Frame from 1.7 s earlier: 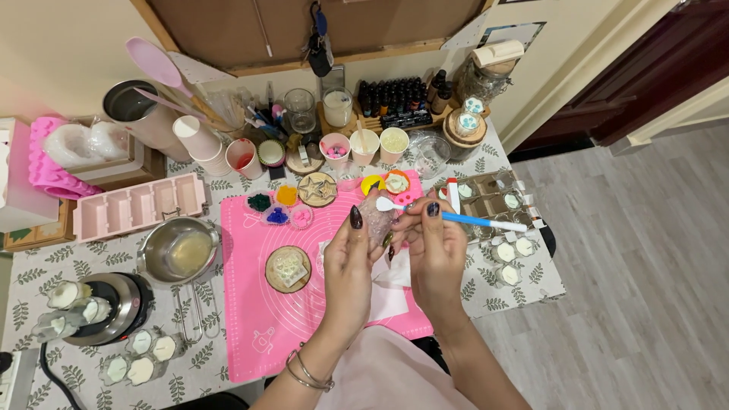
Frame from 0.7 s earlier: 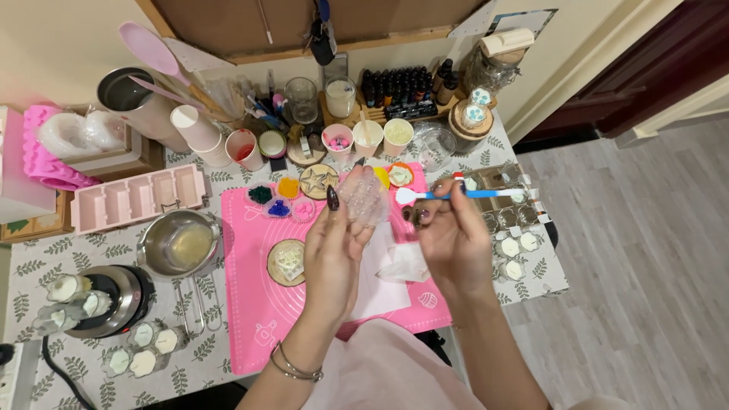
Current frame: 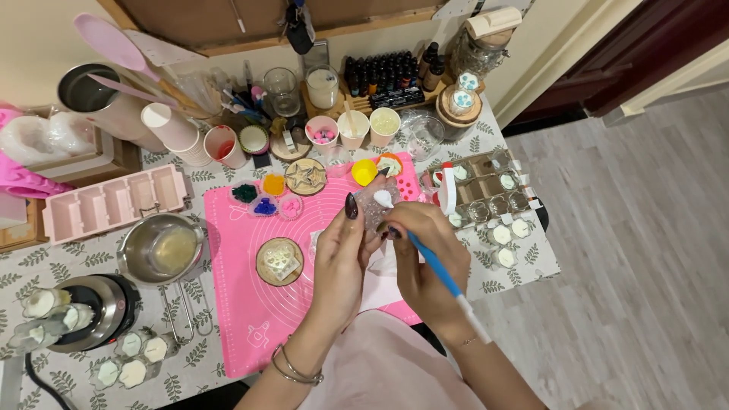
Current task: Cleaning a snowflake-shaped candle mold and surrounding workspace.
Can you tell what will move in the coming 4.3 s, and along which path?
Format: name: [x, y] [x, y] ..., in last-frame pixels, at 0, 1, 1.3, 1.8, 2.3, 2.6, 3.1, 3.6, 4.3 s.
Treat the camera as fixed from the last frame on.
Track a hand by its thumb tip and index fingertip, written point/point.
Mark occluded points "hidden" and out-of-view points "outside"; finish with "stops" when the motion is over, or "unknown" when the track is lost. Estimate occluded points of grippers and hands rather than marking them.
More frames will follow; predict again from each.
clear snowflake silicone mold: [375, 207] [337, 197] [330, 197] [334, 198] [344, 209] [345, 212] [347, 211] [344, 209] [341, 203]
blue sculpting tool with white tips: [431, 261] [391, 193] [383, 211] [408, 202] [425, 238] [426, 240] [429, 236] [428, 227] [422, 214]
left hand: [357, 210]/[379, 184] [307, 198]/[330, 169] [299, 199]/[323, 169] [305, 210]/[322, 183] [313, 220]/[335, 187] [318, 217]/[339, 182] [320, 216]/[342, 183] [317, 215]/[341, 184] [315, 204]/[337, 175]
right hand: [401, 223]/[396, 215] [405, 213]/[381, 233] [399, 224]/[379, 188] [419, 207]/[403, 198] [397, 230]/[380, 209] [395, 231]/[376, 211] [397, 225]/[378, 213] [406, 219]/[385, 207] [404, 207]/[383, 195]

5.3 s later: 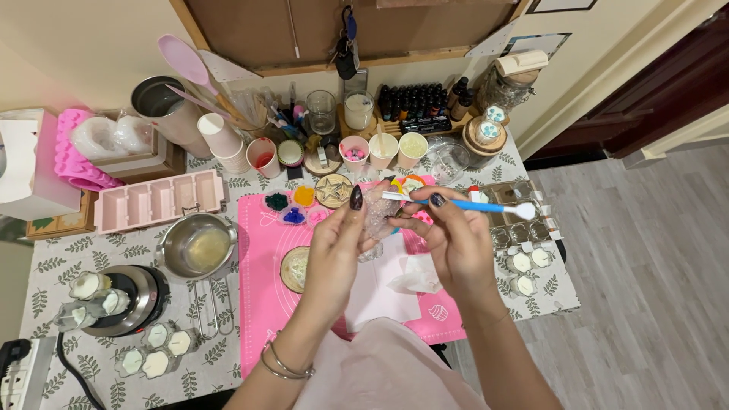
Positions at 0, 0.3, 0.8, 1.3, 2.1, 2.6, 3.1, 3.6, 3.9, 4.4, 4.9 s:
clear snowflake silicone mold: [379, 213] [378, 218] [374, 231] [400, 209] [394, 215] [393, 223] [373, 216] [366, 213] [356, 211] stops
blue sculpting tool with white tips: [459, 204] [461, 200] [454, 193] [462, 220] [532, 207] [503, 221] [470, 234] [458, 214] [457, 219] [443, 236] [443, 221]
left hand: [358, 204]/[378, 186] [359, 201]/[380, 208] [365, 204]/[384, 213] [401, 223]/[392, 171] [399, 240]/[385, 181] [396, 247]/[387, 177] [357, 207]/[358, 192] [351, 203]/[357, 188] [336, 202]/[343, 191] [338, 195]/[335, 175] [340, 193]/[318, 171]
right hand: [441, 201]/[417, 197] [441, 200]/[419, 200] [439, 201]/[423, 204] [432, 208]/[446, 195] [487, 200]/[471, 188] [458, 214]/[443, 200] [428, 217]/[414, 202] [414, 201]/[395, 183] [418, 205]/[398, 181] [398, 218]/[394, 206] [407, 212]/[398, 203]

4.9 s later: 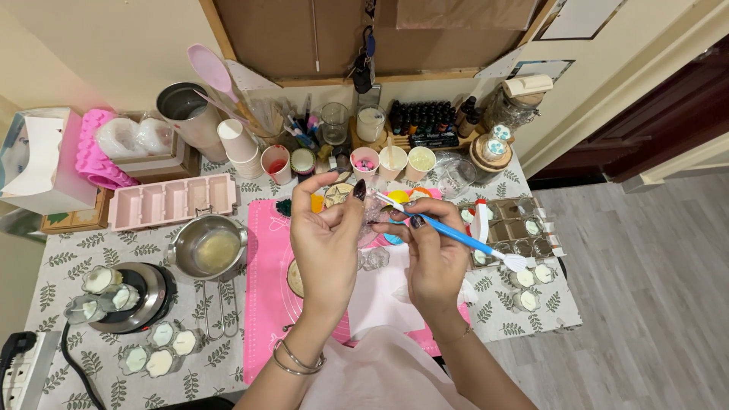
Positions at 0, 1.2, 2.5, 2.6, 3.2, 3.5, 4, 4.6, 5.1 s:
clear snowflake silicone mold: [371, 216] [378, 210] [365, 213] [359, 211] [147, 245] [119, 264] [168, 206] [265, 189] [325, 195]
blue sculpting tool with white tips: [451, 232] [451, 234] hidden hidden [247, 210] [247, 210] [236, 199] [334, 228] [383, 173]
left hand: [358, 198]/[338, 175] [364, 200]/[346, 184] [344, 201]/[330, 178] [339, 200]/[327, 179] [114, 251]/[80, 226] [101, 276]/[36, 254] [139, 215]/[129, 182] [234, 190]/[256, 165] [304, 195]/[317, 168]
right hand: [422, 220]/[413, 211] [417, 219]/[412, 211] [395, 219]/[389, 209] [393, 221]/[390, 206] [359, 237]/[357, 227] [283, 225]/[282, 220] [250, 229]/[252, 223] [356, 250]/[349, 232] [409, 225]/[402, 181]

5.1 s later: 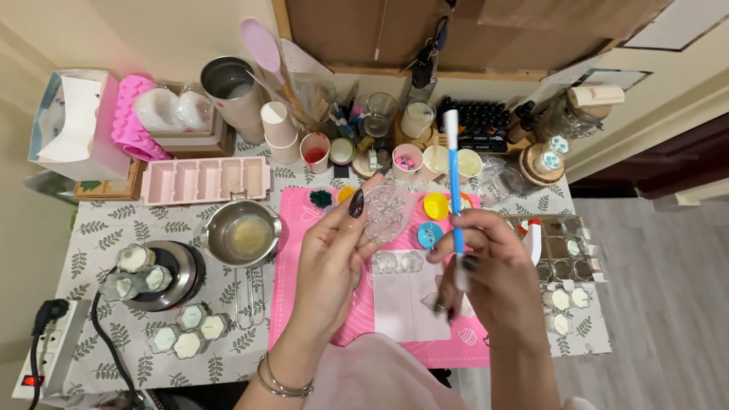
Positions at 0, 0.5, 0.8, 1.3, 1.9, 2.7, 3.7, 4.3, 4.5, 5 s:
clear snowflake silicone mold: [384, 212] [400, 214] [414, 224] [420, 248] [416, 265] [418, 263] [419, 263] [421, 249] [423, 237] [424, 230]
blue sculpting tool with white tips: [456, 199] [489, 251] [539, 252] [531, 224] [510, 204] [512, 220] [506, 231] [528, 265] [512, 273] [511, 273]
left hand: [362, 211]/[376, 179] [380, 213]/[398, 182] [393, 221]/[409, 187] [403, 224]/[414, 198] [402, 231]/[416, 209] [406, 241]/[398, 198] [407, 237]/[402, 198] [406, 238]/[396, 193] [402, 233]/[400, 198] [397, 232]/[393, 206]
right hand: [472, 256]/[468, 205] [508, 256]/[495, 244] [477, 231]/[473, 229] [473, 214]/[470, 222] [463, 209]/[460, 223] [472, 211]/[464, 227] [474, 221]/[465, 237] [473, 241]/[471, 249] [469, 243]/[464, 253] [466, 239]/[462, 253]

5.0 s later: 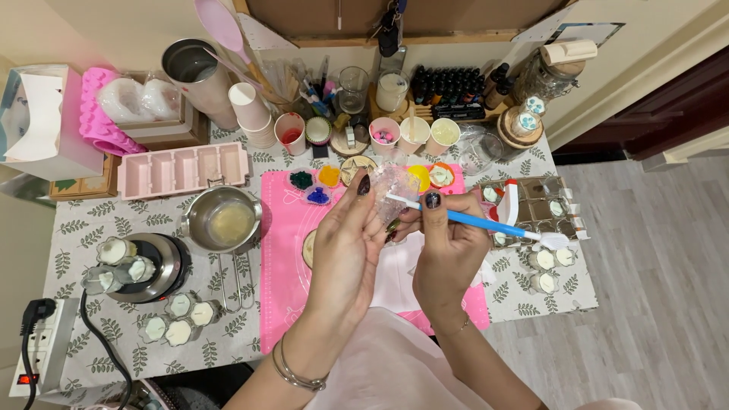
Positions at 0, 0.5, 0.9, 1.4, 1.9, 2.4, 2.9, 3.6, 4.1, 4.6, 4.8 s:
clear snowflake silicone mold: [395, 194] [396, 193] [391, 191] [380, 188] [381, 190] [384, 191] [386, 190] [385, 221] [385, 221] [226, 209] [222, 207]
blue sculpting tool with white tips: [474, 221] [474, 222] [470, 223] [441, 196] [460, 199] [474, 193] [465, 174] [438, 143] [451, 146] [340, 167] [258, 174]
left hand: [366, 197]/[364, 174] [369, 192]/[376, 171] [369, 199]/[364, 179] [363, 201]/[353, 179] [359, 202]/[345, 174] [357, 196]/[345, 167] [360, 187]/[351, 167] [366, 196]/[343, 168] [366, 198]/[350, 172] [215, 210]/[217, 199] [185, 213]/[182, 204]
right hand: [433, 197]/[431, 211] [433, 198]/[432, 208] [428, 198]/[427, 211] [428, 179]/[418, 186] [432, 184]/[426, 196] [440, 179]/[429, 192] [438, 163]/[422, 181] [403, 168]/[412, 181] [417, 157]/[412, 176] [323, 167]/[310, 184] [248, 180]/[244, 194]

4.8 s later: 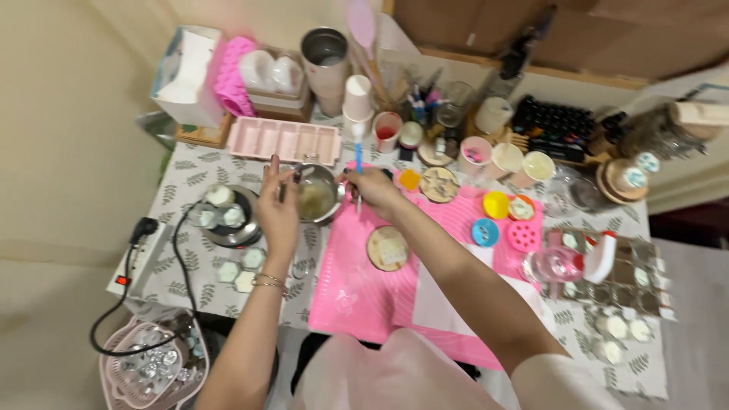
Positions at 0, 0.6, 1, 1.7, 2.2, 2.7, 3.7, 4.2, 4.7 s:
clear snowflake silicone mold: [325, 186] [309, 178] [316, 172] [438, 184] [510, 215] [528, 231] [523, 229] [526, 233] [534, 232]
blue sculpting tool with white tips: [359, 165] [331, 158] [338, 157] [551, 207] [633, 289] [661, 284] [643, 262] [652, 260] [654, 272]
left hand: [296, 182]/[296, 174] [315, 200]/[283, 169] [318, 200]/[291, 166] [411, 174]/[435, 177] [480, 201]/[499, 216] [514, 203]/[526, 222] [503, 203]/[517, 224] [507, 208]/[509, 238] [516, 211]/[526, 229]
right hand: [349, 169]/[341, 180] [324, 179]/[324, 181] [328, 176]/[328, 178] [560, 198]/[522, 199] [578, 244]/[587, 250] [594, 251]/[599, 245] [588, 245]/[587, 249] [611, 244]/[609, 250] [597, 255]/[592, 253]

